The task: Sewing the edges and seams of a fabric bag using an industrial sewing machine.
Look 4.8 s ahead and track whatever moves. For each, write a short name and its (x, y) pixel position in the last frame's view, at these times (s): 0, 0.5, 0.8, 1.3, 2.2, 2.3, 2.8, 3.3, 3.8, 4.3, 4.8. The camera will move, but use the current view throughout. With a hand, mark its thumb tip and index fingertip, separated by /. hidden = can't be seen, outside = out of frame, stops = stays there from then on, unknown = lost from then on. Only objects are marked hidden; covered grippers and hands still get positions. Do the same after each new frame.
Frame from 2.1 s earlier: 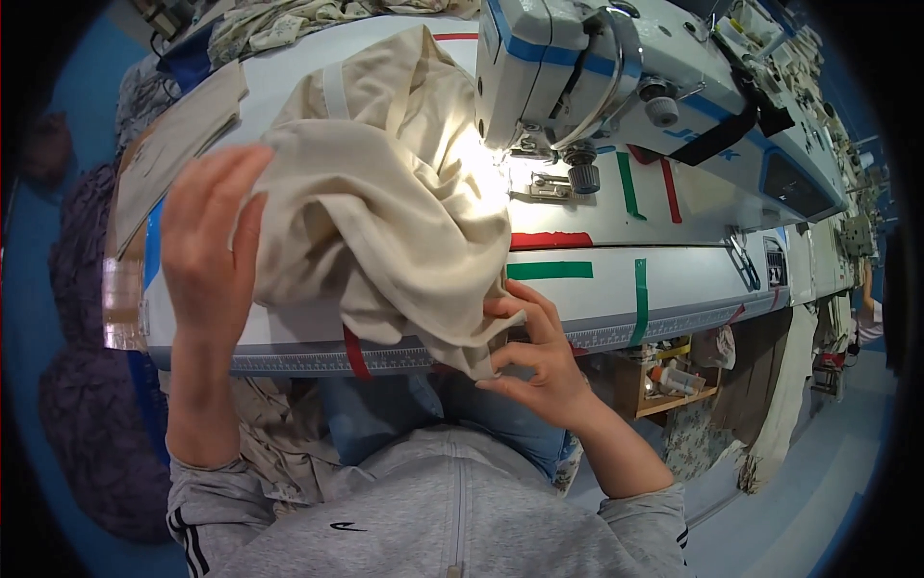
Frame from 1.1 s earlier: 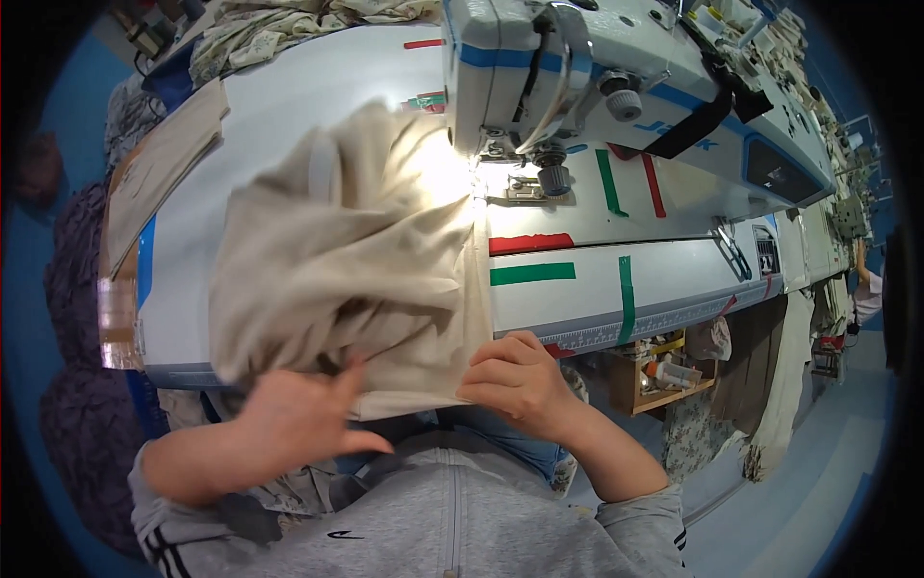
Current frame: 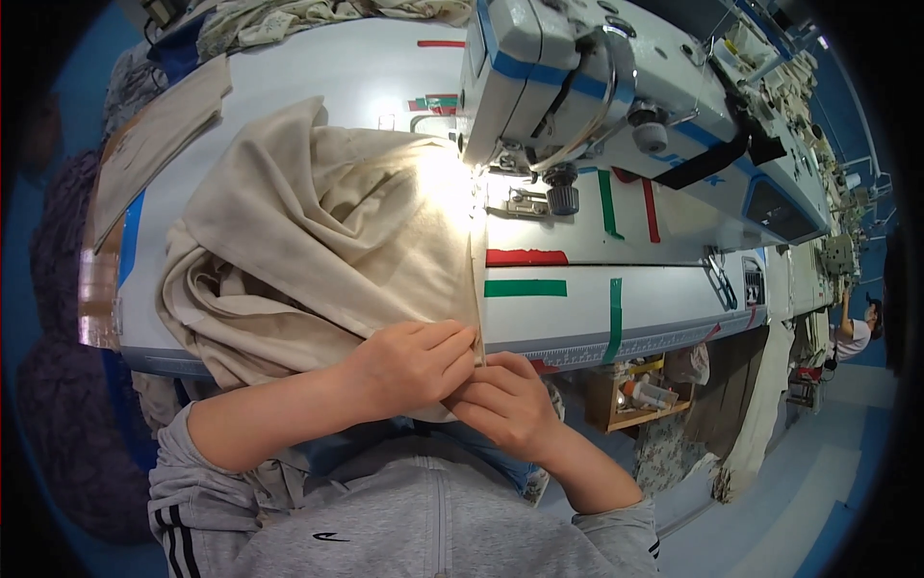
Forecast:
beige fabric bag: (335, 246) (341, 265) (342, 260) (340, 249) (333, 234) (334, 233) (335, 213) (337, 220) (336, 225) (334, 218) (334, 208)
left hand: (450, 362)/(460, 348) (445, 383)/(468, 359) (442, 384)/(465, 358) (458, 273)/(473, 243) (451, 302)/(474, 265) (451, 292)/(474, 255) (448, 275)/(469, 237) (449, 300)/(469, 281) (441, 304)/(467, 281) (445, 296)/(476, 275) (448, 281)/(473, 261)
right hand: (464, 412)/(454, 403) (507, 375)/(508, 364) (477, 318)/(497, 323) (496, 325)/(503, 332) (495, 293)/(505, 298) (496, 286)/(504, 291) (481, 284)/(492, 274) (490, 366)/(485, 348) (484, 365)/(469, 345) (483, 357)/(470, 333) (489, 354)/(470, 328)

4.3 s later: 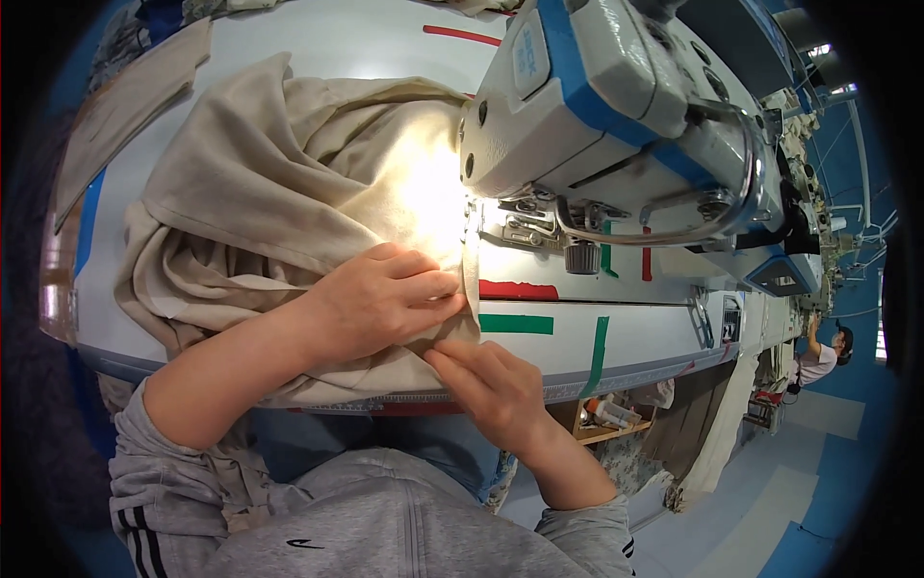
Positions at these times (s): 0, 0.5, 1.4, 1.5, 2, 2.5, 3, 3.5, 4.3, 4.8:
beige fabric bag: (300, 224) (301, 213) (300, 184) (300, 183) (301, 176) (322, 180) (325, 224) (321, 216) (319, 209) (333, 184)
left hand: (418, 321)/(454, 302) (423, 306)/(453, 287) (425, 268)/(451, 249) (423, 269)/(452, 247) (423, 249)/(451, 227) (384, 408)/(349, 373) (393, 324)/(404, 253) (379, 349)/(381, 272) (389, 321)/(385, 241) (348, 257)/(362, 191)
right hand: (454, 388)/(443, 365) (461, 385)/(443, 358) (464, 342)/(448, 319) (461, 335)/(452, 316) (461, 324)/(446, 299) (450, 334)/(438, 316) (455, 395)/(454, 387) (459, 372)/(454, 357) (468, 370)/(459, 358) (463, 362)/(454, 347)

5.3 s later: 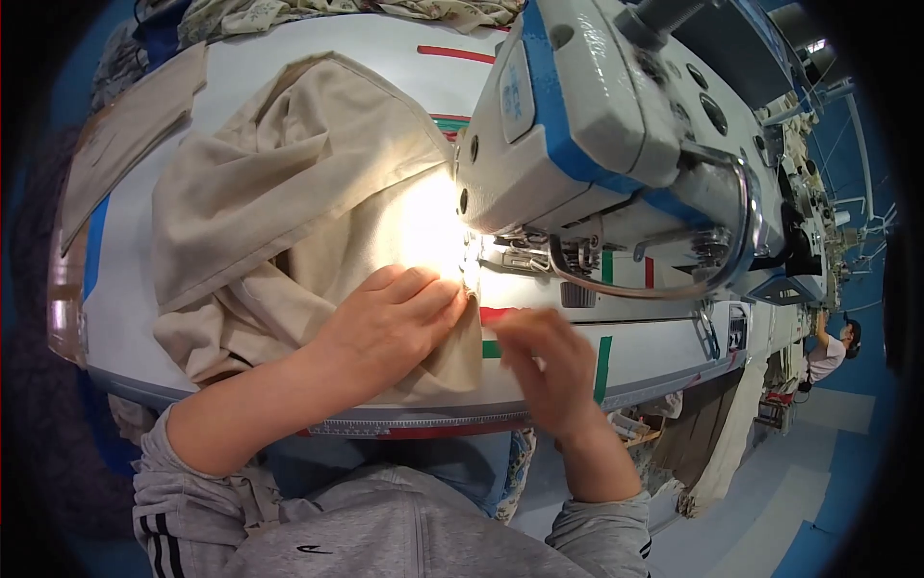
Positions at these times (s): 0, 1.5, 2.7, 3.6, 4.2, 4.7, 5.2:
beige fabric bag: (318, 224) (317, 220) (312, 205) (297, 192) (317, 323) (300, 362) (326, 330)
left hand: (429, 332)/(459, 300) (421, 333)/(451, 301) (442, 300)/(452, 274) (399, 282)/(386, 247) (315, 437)/(327, 368) (158, 352)/(143, 334) (256, 318)/(252, 280)
right hand: (488, 356)/(472, 329) (467, 295)/(489, 307) (469, 296)/(483, 299) (426, 342)/(439, 313) (420, 424)/(410, 400) (429, 472)/(429, 448) (462, 513)/(452, 505)

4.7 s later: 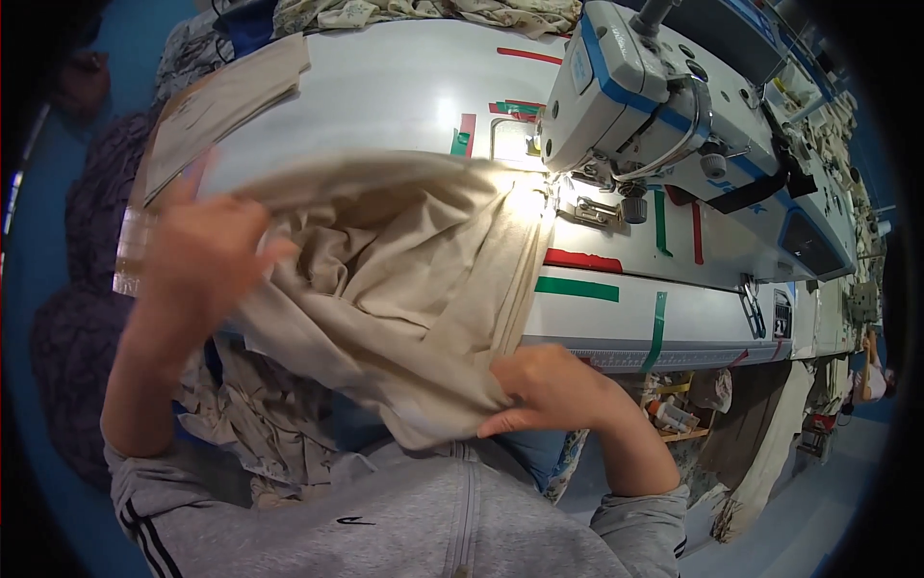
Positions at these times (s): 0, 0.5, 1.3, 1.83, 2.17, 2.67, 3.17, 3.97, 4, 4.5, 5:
beige fabric bag: (397, 282) (419, 265) (434, 233) (436, 202) (437, 207) (425, 238) (426, 225) (412, 231) (409, 230) (416, 242) (415, 243)
left hand: (263, 258)/(251, 242) (354, 253)/(353, 221) (412, 190)/(404, 153) (423, 151)/(411, 123) (405, 365)/(373, 333) (434, 303)/(442, 228) (438, 296)/(444, 221) (422, 360)/(441, 312) (413, 370)/(425, 331) (394, 315)/(413, 248) (436, 274)/(433, 212)
right hand: (495, 413)/(498, 389) (520, 463)/(512, 453) (520, 435)/(521, 426) (524, 390)/(524, 381) (510, 392)/(508, 382) (519, 415)/(513, 403) (647, 214)/(661, 195) (614, 248)/(644, 202) (588, 285)/(617, 225) (513, 402)/(505, 402) (524, 390)/(522, 393)

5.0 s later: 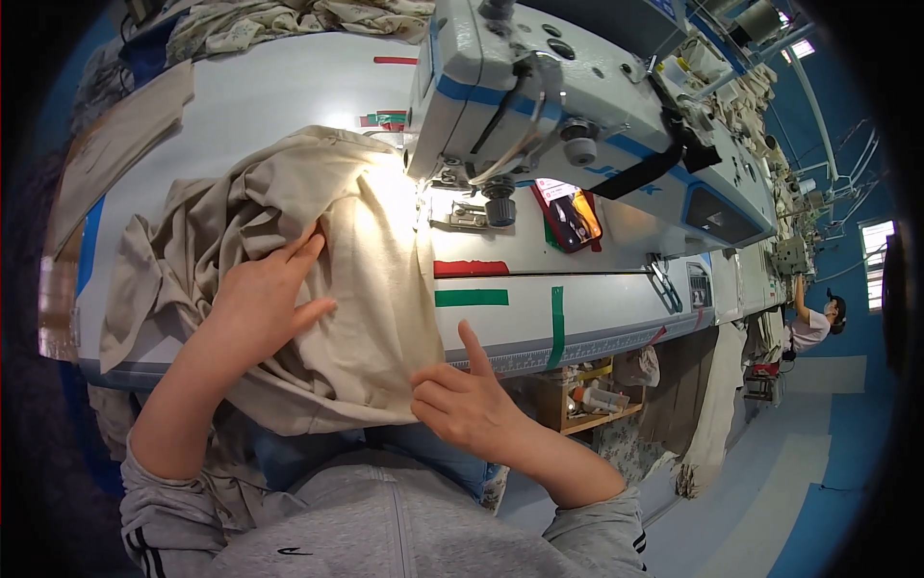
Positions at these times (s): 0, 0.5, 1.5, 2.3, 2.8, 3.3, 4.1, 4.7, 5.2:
beige fabric bag: (296, 275) (294, 261) (303, 237) (292, 227) (298, 238) (301, 245) (289, 252) (274, 256) (280, 251)
left hand: (320, 303)/(311, 240) (330, 280)/(320, 216) (349, 257)/(352, 219) (397, 277)/(416, 242) (390, 564)/(449, 560) (258, 399)/(263, 371) (197, 365)/(195, 336) (197, 348)/(196, 322) (203, 358)/(204, 333)
right hand: (429, 406)/(428, 410) (435, 391)/(431, 394) (436, 260)/(458, 274) (425, 273)/(438, 276) (425, 273)/(442, 281) (418, 274)/(436, 279) (405, 274)/(422, 276) (386, 270)/(414, 269) (397, 256)/(423, 264)

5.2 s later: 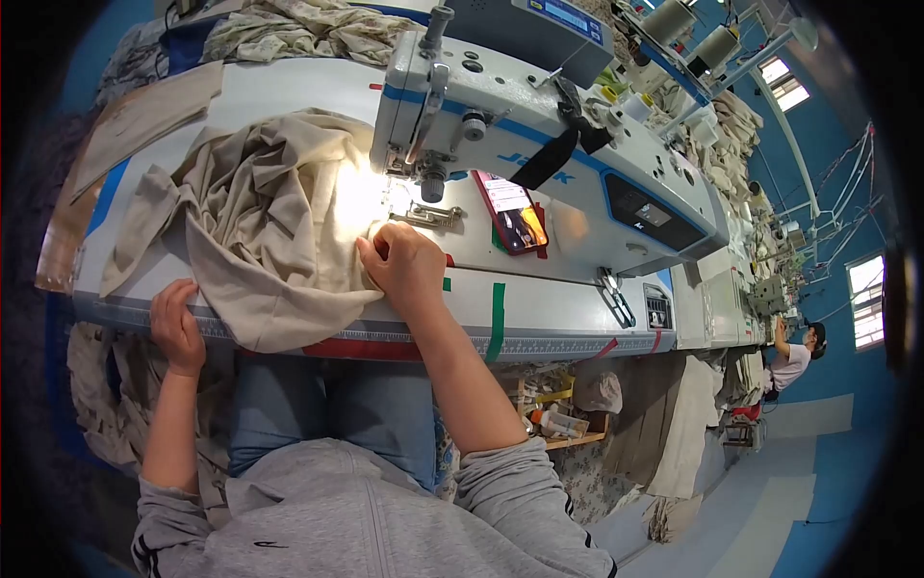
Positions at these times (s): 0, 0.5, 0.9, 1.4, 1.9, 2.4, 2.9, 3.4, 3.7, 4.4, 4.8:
left hand: (183, 308)/(189, 286) (180, 312)/(187, 290) (182, 315)/(188, 296) (275, 285)/(294, 262) (355, 259)/(369, 243) (360, 249)/(368, 239) (358, 253)/(376, 239) (357, 251)/(382, 232) (359, 256)/(377, 235) stops
right hand: (361, 244)/(383, 254) (395, 230)/(407, 239) (541, 232)/(550, 227) (365, 340)/(359, 321) (376, 322)/(365, 321) (388, 248)/(407, 258) (393, 250)/(399, 251) (390, 257)/(395, 257) stops

